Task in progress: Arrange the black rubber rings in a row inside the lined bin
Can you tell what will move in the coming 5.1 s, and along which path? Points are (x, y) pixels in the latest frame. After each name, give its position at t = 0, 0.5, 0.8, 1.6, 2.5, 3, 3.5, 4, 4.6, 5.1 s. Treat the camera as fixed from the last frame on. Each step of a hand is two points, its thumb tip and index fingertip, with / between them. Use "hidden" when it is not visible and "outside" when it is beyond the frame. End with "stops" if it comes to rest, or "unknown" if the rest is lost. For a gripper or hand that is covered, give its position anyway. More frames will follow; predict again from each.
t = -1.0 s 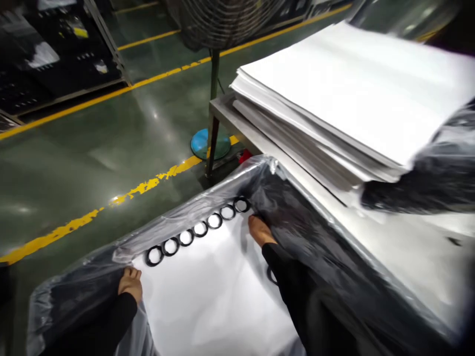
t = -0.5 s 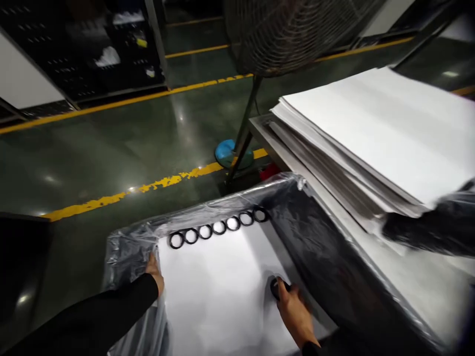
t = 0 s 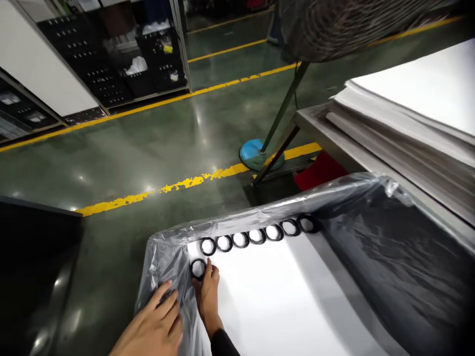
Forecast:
black rubber ring: (198, 268) (193, 259) (195, 261) (194, 260) (196, 267) (193, 254) stops
black rubber ring: (208, 246) (208, 246) (208, 246) (208, 246) (207, 250) (210, 258) (209, 256) (211, 256) (210, 253) (210, 250)
left hand: (183, 330)/(179, 318) (181, 327)/(174, 331) (201, 322)/(207, 305) (205, 271)/(201, 265) (206, 283)/(202, 269) (205, 263)/(199, 254) (201, 262)/(196, 254) (212, 261)/(208, 251) (216, 262)/(214, 254) (217, 260)/(215, 255)
right hand: (197, 275)/(205, 260) (198, 266)/(204, 259) (228, 258)/(231, 256) (224, 258)/(224, 251) (211, 265)/(213, 260) (215, 272)/(214, 264) (213, 269)/(212, 260) (247, 252)/(248, 246) (247, 258)/(247, 253) (256, 251)/(258, 243)

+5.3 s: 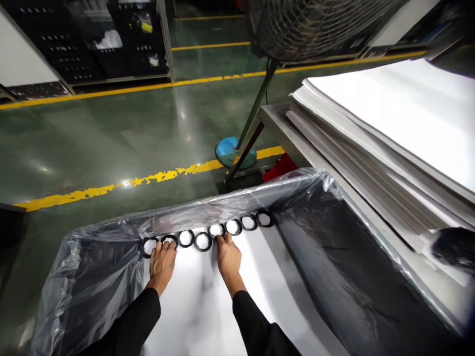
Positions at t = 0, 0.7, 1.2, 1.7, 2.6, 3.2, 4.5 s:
black rubber ring: (233, 226) (233, 228) (234, 230) (238, 237) (238, 235) (238, 234) (236, 231)
left hand: (177, 251)/(175, 246) (204, 254)/(205, 246) (207, 253)/(204, 251) (207, 252)/(204, 248) (225, 243)/(225, 234) (229, 244)/(230, 235) (241, 245)/(240, 240)
right hand: (217, 244)/(220, 238) (230, 241)/(232, 230) (238, 244)/(239, 239) (249, 237)/(252, 230) unknown

